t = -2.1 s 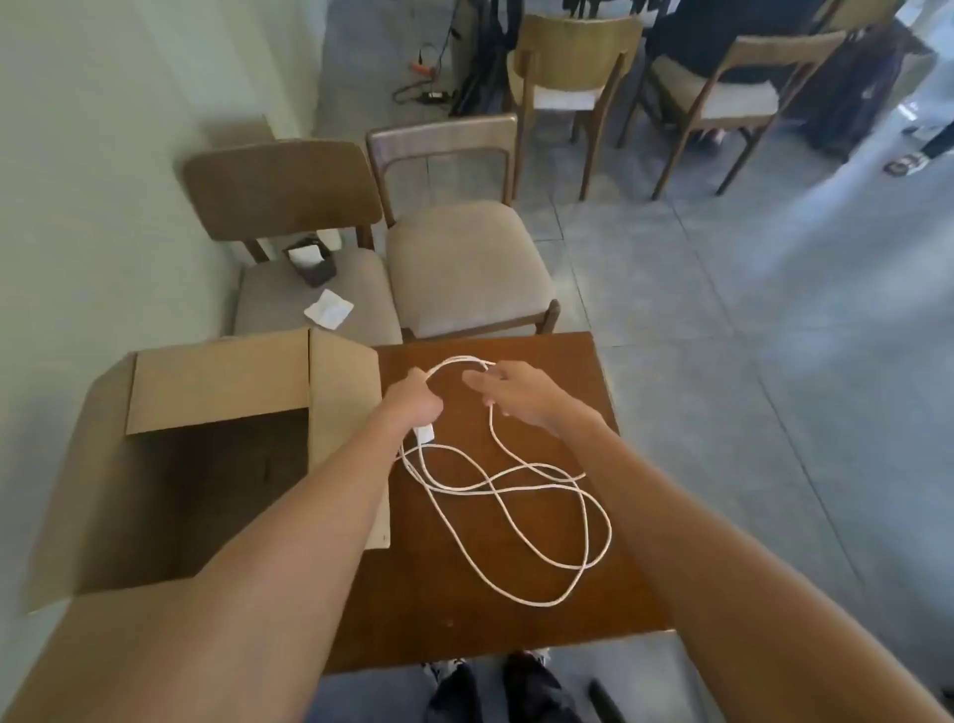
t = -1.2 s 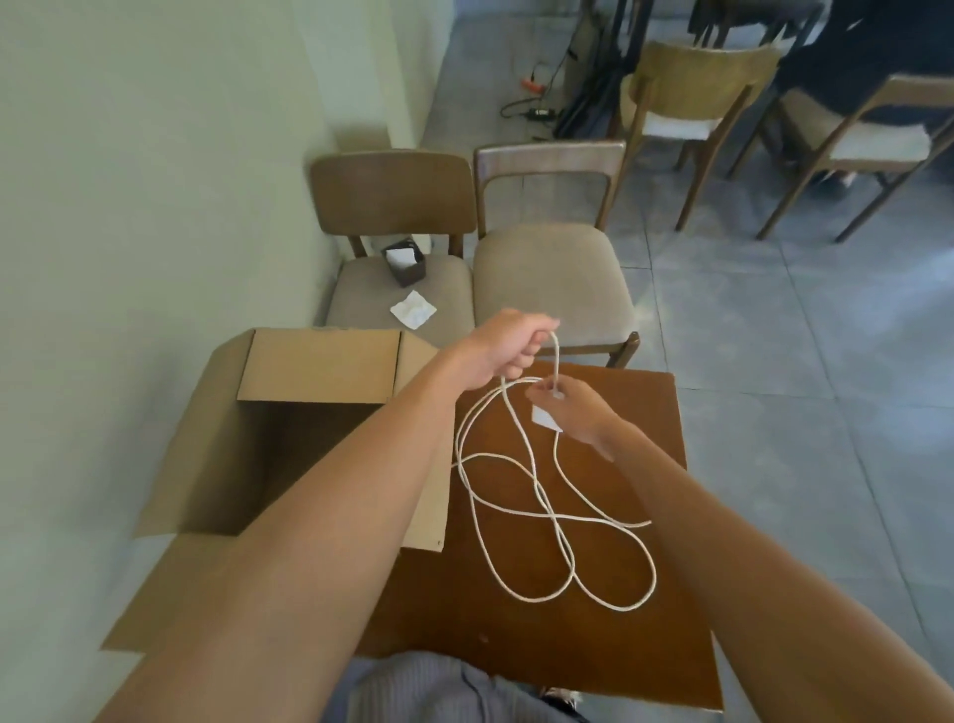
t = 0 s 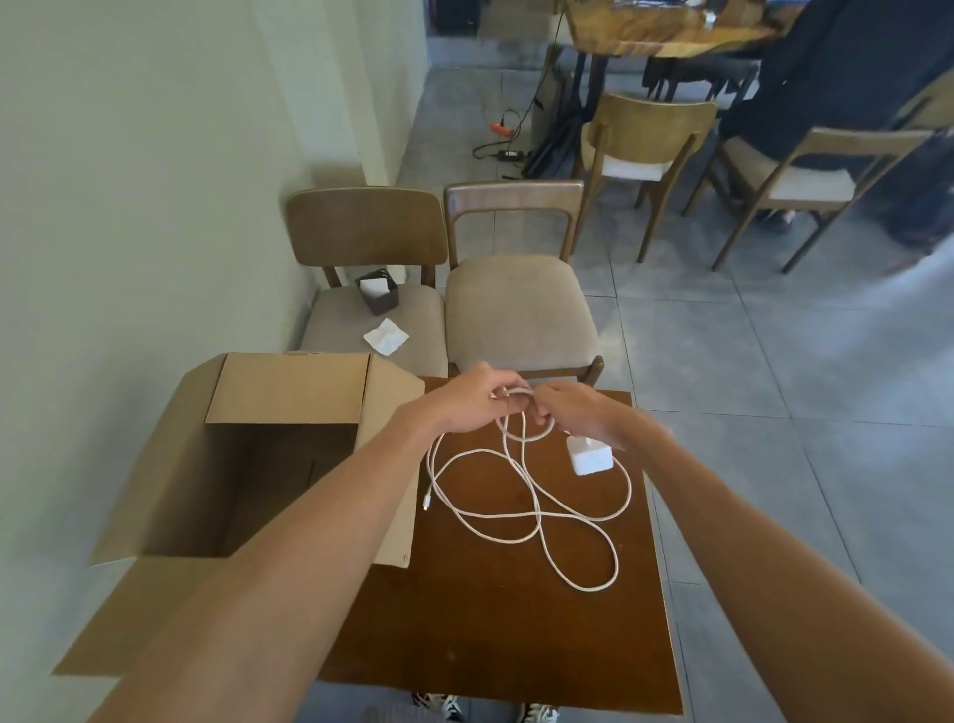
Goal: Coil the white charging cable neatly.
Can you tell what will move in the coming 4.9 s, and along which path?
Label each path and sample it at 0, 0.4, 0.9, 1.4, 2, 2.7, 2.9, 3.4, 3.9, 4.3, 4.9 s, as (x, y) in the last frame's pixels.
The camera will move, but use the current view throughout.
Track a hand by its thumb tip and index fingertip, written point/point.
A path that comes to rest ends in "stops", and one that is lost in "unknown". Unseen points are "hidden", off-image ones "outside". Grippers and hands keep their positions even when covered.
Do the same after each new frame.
white charging cable with power adapter: (531, 480) (531, 474) (529, 479) (530, 470) (556, 446) (544, 457) (540, 470) (550, 424) (563, 406) (559, 411) (548, 487)
left hand: (528, 398)/(527, 396) (528, 361)/(529, 392) (548, 343)/(541, 361) (527, 352)/(528, 368) (540, 425)/(534, 364) (548, 323)/(547, 347) (563, 322)/(556, 347) (529, 329)/(535, 352) (558, 378)/(546, 318) (563, 323)/(564, 339) (561, 343)/(556, 358)
right hand: (536, 399)/(539, 421) (564, 394)/(562, 400) (530, 407)/(533, 418) (522, 401)/(515, 409) (537, 393)/(528, 375) (555, 371)/(549, 380) (538, 374)/(536, 423) (544, 365)/(539, 374) (549, 365)/(550, 378) (577, 345)/(576, 340) (538, 383)/(514, 427)

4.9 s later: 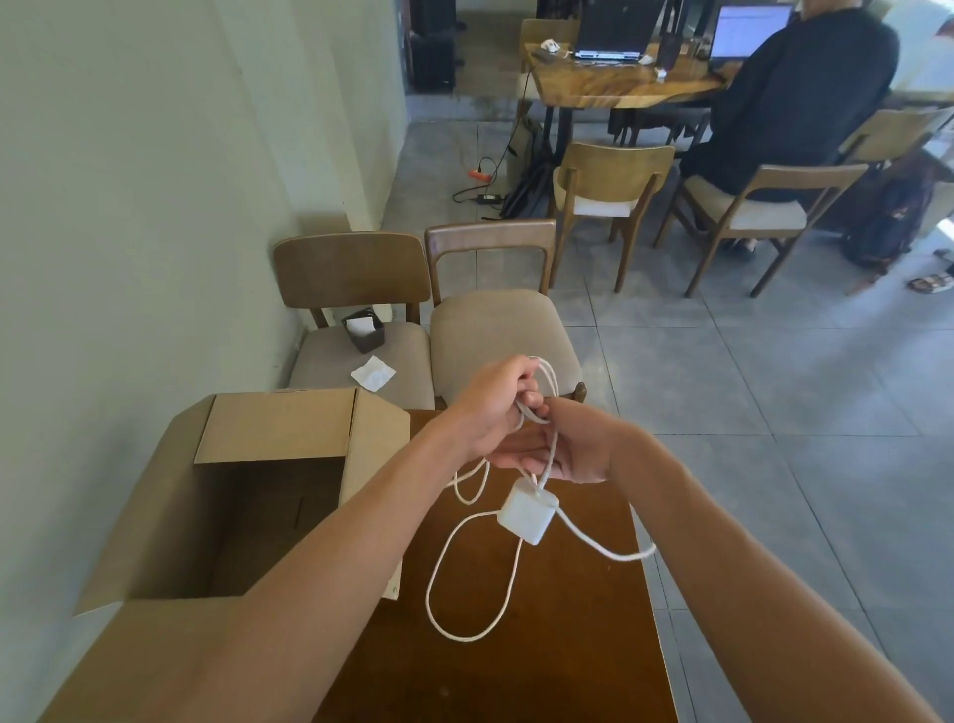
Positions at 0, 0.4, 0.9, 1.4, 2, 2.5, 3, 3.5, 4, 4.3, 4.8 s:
white charging cable with power adapter: (528, 504) (553, 422) (554, 407) (550, 411) (559, 349) (528, 360) (538, 377) (549, 394) (577, 413) (556, 409) (562, 409)
left hand: (532, 367)/(527, 380) (515, 380)/(518, 396) (535, 365)/(517, 360) (522, 381)/(520, 374) (484, 499)/(491, 474) (495, 376)/(500, 353) (501, 373)/(504, 391) (535, 357)/(533, 338) (547, 318)/(554, 333) (565, 334)/(562, 351) (555, 325)/(559, 349)
right hand: (515, 406)/(494, 449) (539, 408)/(530, 406) (539, 343)/(552, 375) (527, 345)/(545, 369) (569, 199)/(581, 238) (525, 257)/(545, 297) (552, 265)/(573, 310) (557, 281)/(570, 319) (557, 304)/(556, 335) (556, 297)/(540, 340) (558, 284)/(548, 350)

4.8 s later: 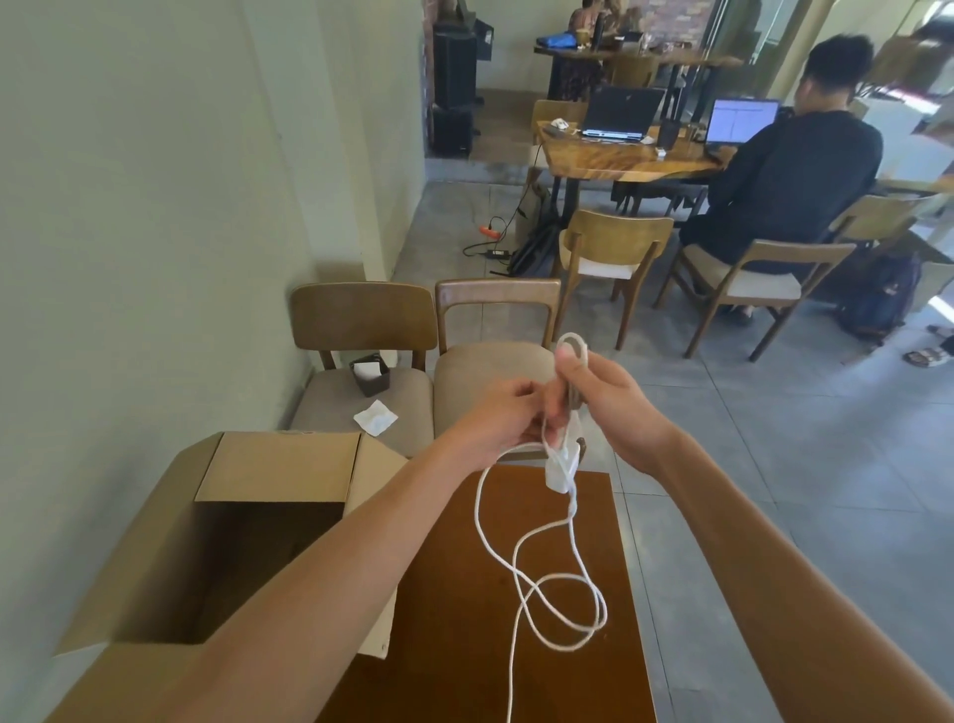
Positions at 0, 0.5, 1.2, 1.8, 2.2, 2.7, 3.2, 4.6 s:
white charging cable with power adapter: (560, 468) (542, 454) (553, 459) (560, 478) (553, 479) (587, 432) (563, 453) (581, 473)
left hand: (556, 387)/(559, 409) (560, 410)/(569, 407) (558, 417)/(561, 442) (546, 440)/(548, 433) (555, 454)/(545, 455) (545, 450)/(574, 442) (555, 391)/(552, 397) (524, 307)/(532, 335)
right hand: (560, 350)/(549, 410) (556, 350)/(552, 376) (559, 378)/(575, 399) (542, 436)/(555, 463) (578, 373)/(598, 405) (626, 284)/(630, 321) (559, 378)/(566, 412) (577, 442)/(584, 463)

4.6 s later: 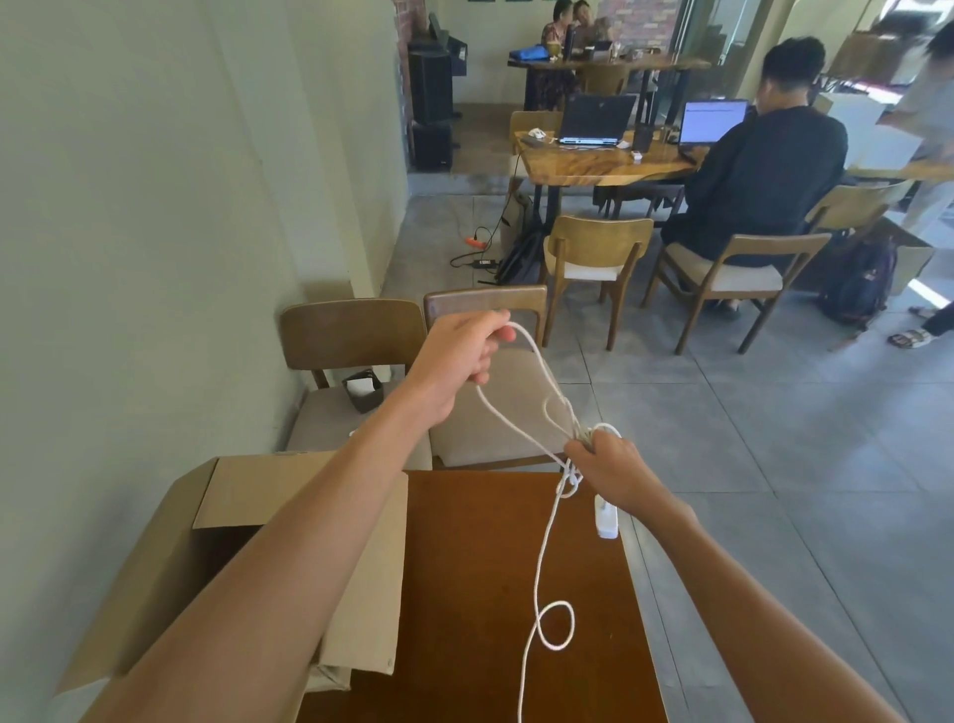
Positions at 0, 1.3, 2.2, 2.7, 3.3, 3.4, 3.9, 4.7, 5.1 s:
white charging cable with power adapter: (572, 474) (550, 419) (588, 461) (570, 458) (569, 469) (572, 473) (557, 429) (554, 423) (563, 466)
left hand: (505, 315)/(514, 342) (467, 461)/(465, 470) (532, 353)/(551, 403) (574, 377)/(563, 401) (579, 389)/(569, 406) (578, 372)/(573, 396) (549, 346)/(539, 359) (548, 427)/(553, 435) (524, 391)/(520, 398)
right hand: (568, 444)/(576, 464) (573, 374)/(581, 398) (586, 350)/(597, 387) (578, 360)/(594, 389) (565, 371)/(589, 414) (572, 366)/(595, 411) (563, 328)/(578, 367) (532, 367)/(534, 381) (533, 379)/(536, 427)

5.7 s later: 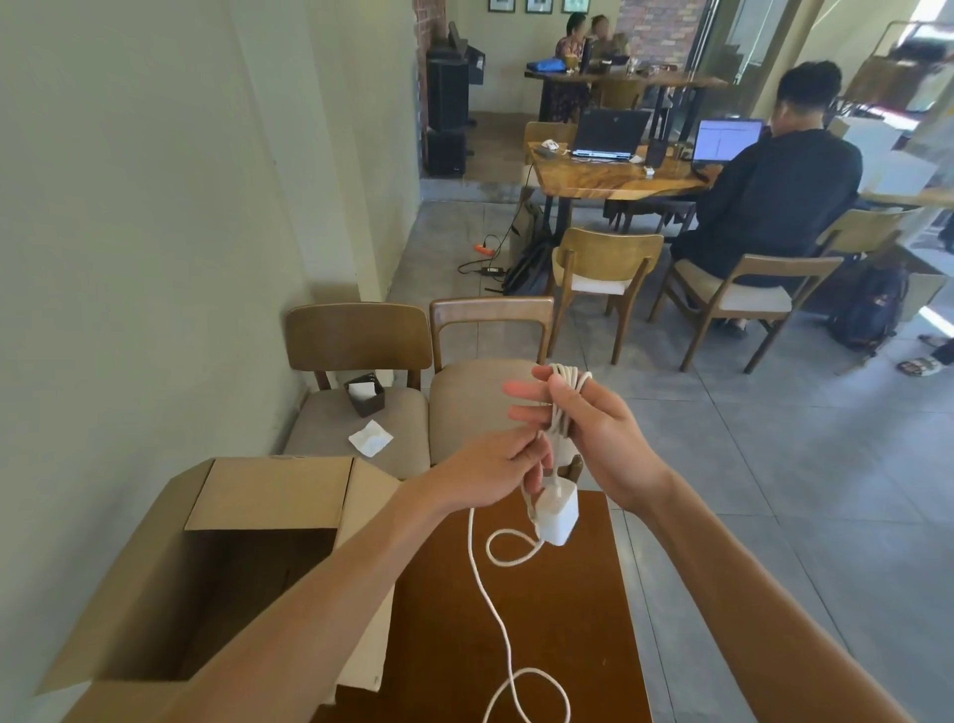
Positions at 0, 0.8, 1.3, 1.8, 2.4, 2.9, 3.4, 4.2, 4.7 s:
white charging cable with power adapter: (555, 477) (539, 492) (547, 487) (564, 438) (562, 450) (577, 428) (567, 419) (581, 426) (582, 415)
left hand: (546, 442)/(549, 467) (518, 454)/(524, 452) (517, 433)/(523, 401) (560, 407)/(554, 420) (506, 354)/(504, 375) (519, 461)/(506, 485) (531, 372)/(550, 363) (544, 352)/(541, 383) (568, 389)/(573, 383)
right hand: (557, 377)/(529, 369) (526, 448)/(545, 478) (548, 458)/(551, 495) (560, 399)/(549, 432) (561, 412)/(585, 459) (607, 344)/(583, 379) (586, 353)/(552, 341) (619, 349)/(611, 378) (585, 350)/(545, 351)

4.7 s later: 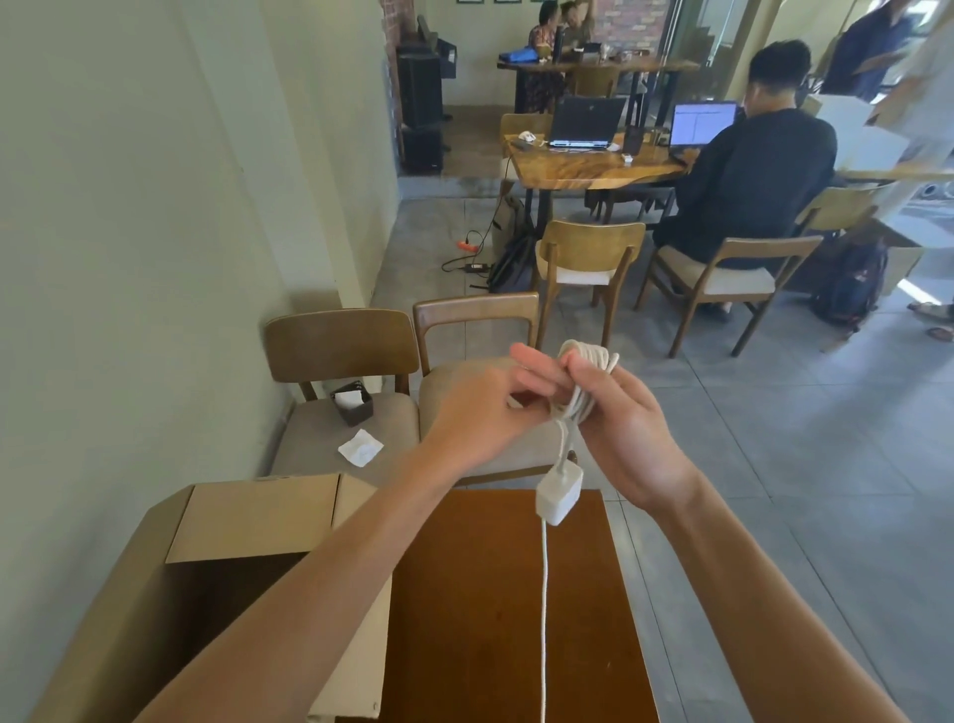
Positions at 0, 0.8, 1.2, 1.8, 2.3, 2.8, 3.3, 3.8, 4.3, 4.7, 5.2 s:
white charging cable with power adapter: (569, 426) (554, 437) (551, 437) (571, 410) (567, 423) (567, 446) (566, 466) (598, 417) (577, 432) (559, 456) (533, 372)
left hand: (553, 398)/(559, 391) (508, 395)/(518, 423) (479, 391)/(493, 420) (558, 401)/(565, 388) (503, 385)/(520, 411) (514, 392)/(504, 419) (536, 430)/(506, 484) (559, 472)/(563, 492) (559, 455)/(557, 467) (501, 385)/(509, 400) (514, 423)/(517, 418)
right hand: (569, 358)/(527, 363) (533, 401)/(542, 415) (524, 425)/(546, 456) (555, 368)/(563, 413) (535, 400)/(556, 420) (537, 459)/(558, 469) (560, 459)/(608, 494) (571, 400)/(551, 383) (541, 413)/(560, 451) (585, 398)/(589, 456) (497, 372)/(500, 394)

